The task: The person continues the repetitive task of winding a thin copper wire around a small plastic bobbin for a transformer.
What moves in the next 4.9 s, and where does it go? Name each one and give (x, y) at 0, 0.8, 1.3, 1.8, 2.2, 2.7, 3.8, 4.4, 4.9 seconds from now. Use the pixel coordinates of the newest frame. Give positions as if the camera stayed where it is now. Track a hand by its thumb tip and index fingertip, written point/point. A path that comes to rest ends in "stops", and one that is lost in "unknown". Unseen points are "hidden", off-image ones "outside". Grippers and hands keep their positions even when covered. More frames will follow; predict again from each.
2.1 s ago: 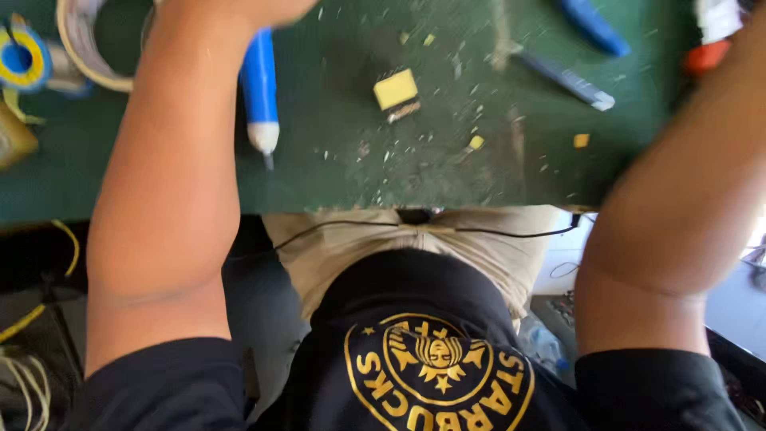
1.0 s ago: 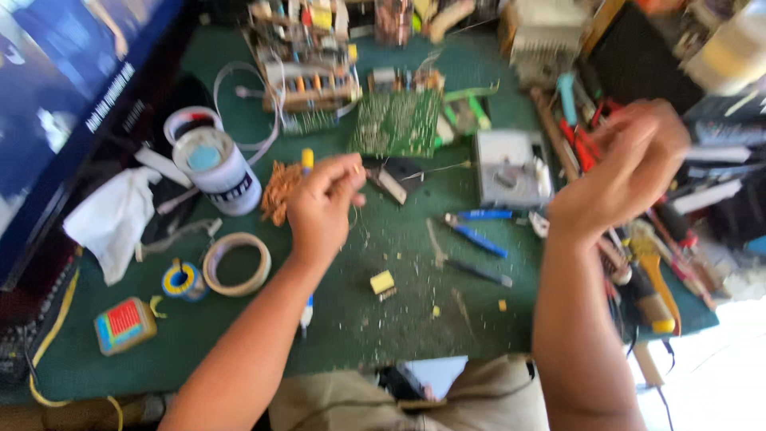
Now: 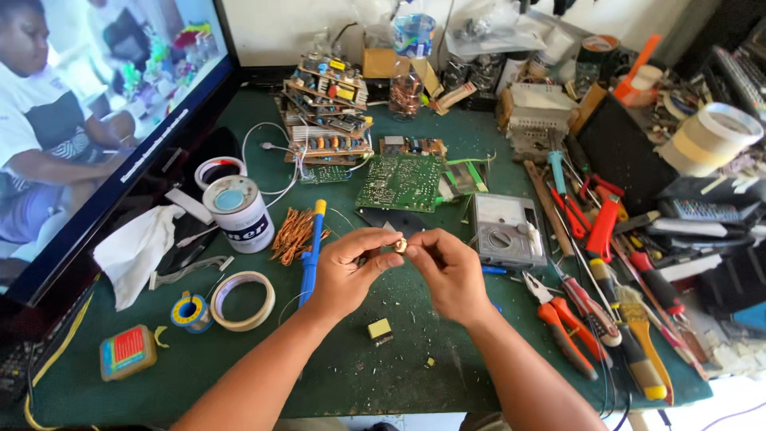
small yellow bobbin: (400, 244) (383, 236) (393, 242) (392, 240) (388, 238) (398, 245) (380, 247) (365, 208) (353, 211)
thin copper wire: (409, 245) (399, 246) (402, 252) (403, 250) (385, 227) (406, 252) (410, 244) (441, 220) (446, 229)
left hand: (403, 253)/(400, 237) (389, 248)/(371, 212) (396, 253)/(381, 217) (395, 251)/(380, 216) (394, 250)/(375, 216) (401, 255)/(385, 226) (382, 253)/(385, 244) (354, 216)/(360, 206) (353, 216)/(356, 205)
right hand: (406, 251)/(405, 250) (412, 256)/(409, 246) (409, 254)/(404, 257) (413, 257)/(405, 247) (414, 260)/(416, 234) (412, 257)/(406, 251) (489, 245)/(474, 239) (585, 217)/(578, 200) (615, 236)/(605, 228)

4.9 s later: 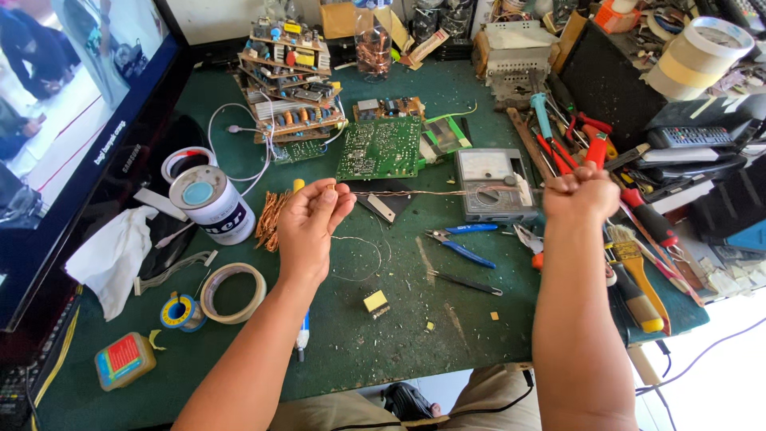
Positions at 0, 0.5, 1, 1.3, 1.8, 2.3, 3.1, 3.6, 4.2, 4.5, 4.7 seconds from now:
small yellow bobbin: (330, 188) (379, 217) (388, 223) (383, 221) (386, 223) (381, 221) (371, 215) (373, 217) (375, 223) (380, 237) (369, 228)
thin copper wire: (431, 193) (406, 200) (396, 225) (391, 222) (394, 224) (389, 222) (386, 217) (354, 203) (364, 222) (381, 179) (388, 234)
left hand: (331, 193)/(332, 182) (381, 222)/(381, 208) (388, 227)/(383, 202) (381, 224)/(382, 210) (386, 231)/(383, 215) (382, 229)/(380, 214) (371, 224)/(370, 210) (373, 227)/(370, 215) (378, 229)/(377, 218) (386, 239)/(388, 231) (373, 234)/(376, 223)
right hand: (603, 174)/(593, 168) (405, 233)/(412, 193) (394, 226)/(396, 224) (390, 225)/(391, 225) (393, 223)/(392, 226) (389, 224)/(389, 218) (396, 227)/(390, 212) (396, 230)/(392, 216) (394, 229)/(387, 206) (387, 236)/(384, 230) (405, 238)/(407, 248)

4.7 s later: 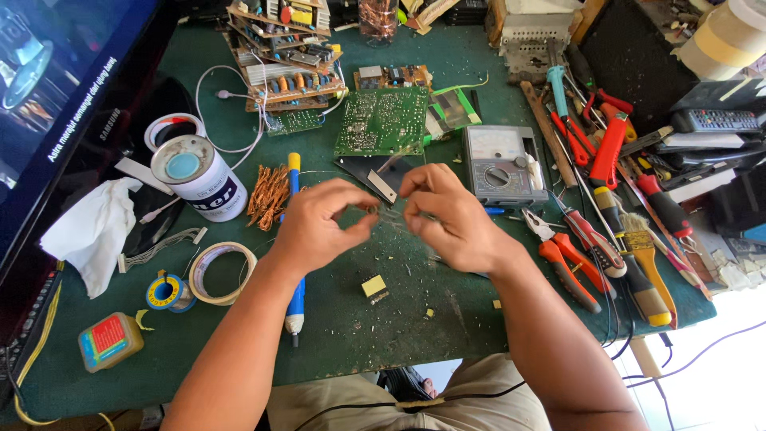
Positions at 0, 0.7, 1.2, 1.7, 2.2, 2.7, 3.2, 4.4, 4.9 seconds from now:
small yellow bobbin: (372, 208) (366, 216) (369, 206) (381, 211) (356, 192) (326, 170) (326, 172) (384, 197) (383, 196)
thin copper wire: (393, 215) (381, 218) (390, 210) (391, 213) (421, 183) (430, 168) (451, 172) (397, 198) (393, 203)
left hand: (376, 215)/(380, 203) (367, 218)/(372, 208) (366, 211)/(370, 200) (375, 212)/(378, 203) (359, 197)/(356, 185) (324, 172)/(330, 172) (328, 173)/(329, 175) (385, 205)/(388, 182) (385, 204)/(382, 186)
right hand: (411, 221)/(412, 232) (390, 241)/(400, 239) (404, 224)/(408, 226) (393, 216)/(392, 211) (541, 143)/(533, 168) (651, 134)/(604, 149) (668, 171)/(633, 179) (398, 201)/(401, 202) (396, 204)/(395, 205)

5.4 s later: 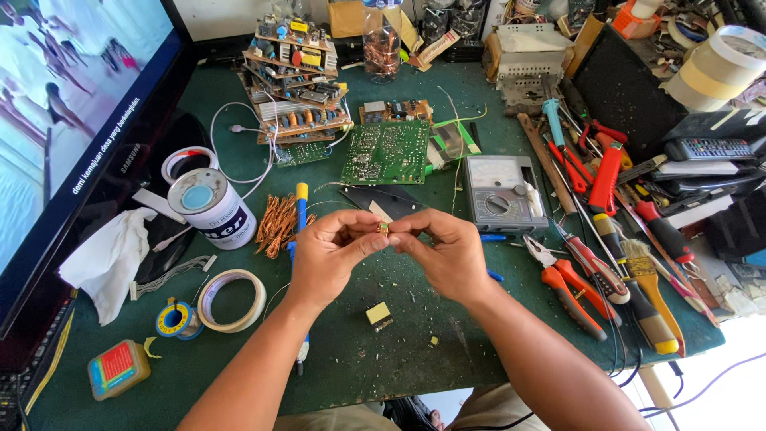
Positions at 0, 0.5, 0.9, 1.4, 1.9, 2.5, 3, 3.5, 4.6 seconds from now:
small yellow bobbin: (383, 229) (385, 230) (380, 228) (380, 228) (384, 247) (381, 245) (357, 222) (310, 187) (369, 220)
thin copper wire: (394, 233) (394, 235) (390, 234) (362, 213) (408, 259) (393, 244) (441, 205) (415, 189) (423, 191)
left hand: (390, 241)/(380, 220) (391, 241)/(380, 221) (383, 237)/(373, 227) (382, 237)/(373, 226) (389, 248)/(381, 243) (379, 250)/(383, 239) (360, 227)/(362, 222) (312, 193)/(312, 183) (370, 228)/(367, 205)
right hand: (391, 239)/(393, 230) (394, 237)/(396, 233) (389, 238)/(388, 231) (391, 237)/(390, 232) (385, 262)/(383, 221) (431, 248)/(426, 253) (627, 149)/(609, 164) (573, 162)/(564, 184) (436, 245)/(437, 233)

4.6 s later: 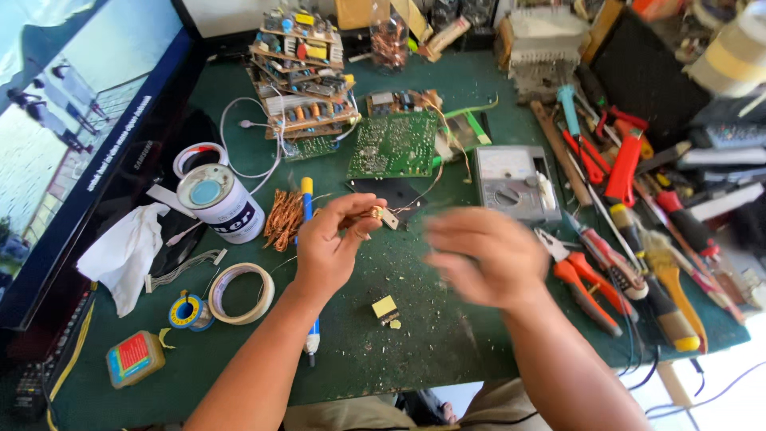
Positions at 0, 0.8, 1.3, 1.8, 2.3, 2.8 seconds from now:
small yellow bobbin: (376, 212) (394, 219) stops
thin copper wire: (431, 182) (407, 201) (399, 221) (400, 221) (454, 183) (418, 249)
left hand: (377, 220)/(374, 197) (386, 223)/(394, 211) stops
right hand: (442, 237)/(444, 224) (412, 225)/(408, 227) (408, 225)/(407, 225) (402, 225)/(399, 222) (405, 227)/(397, 221) (405, 232)/(408, 206)

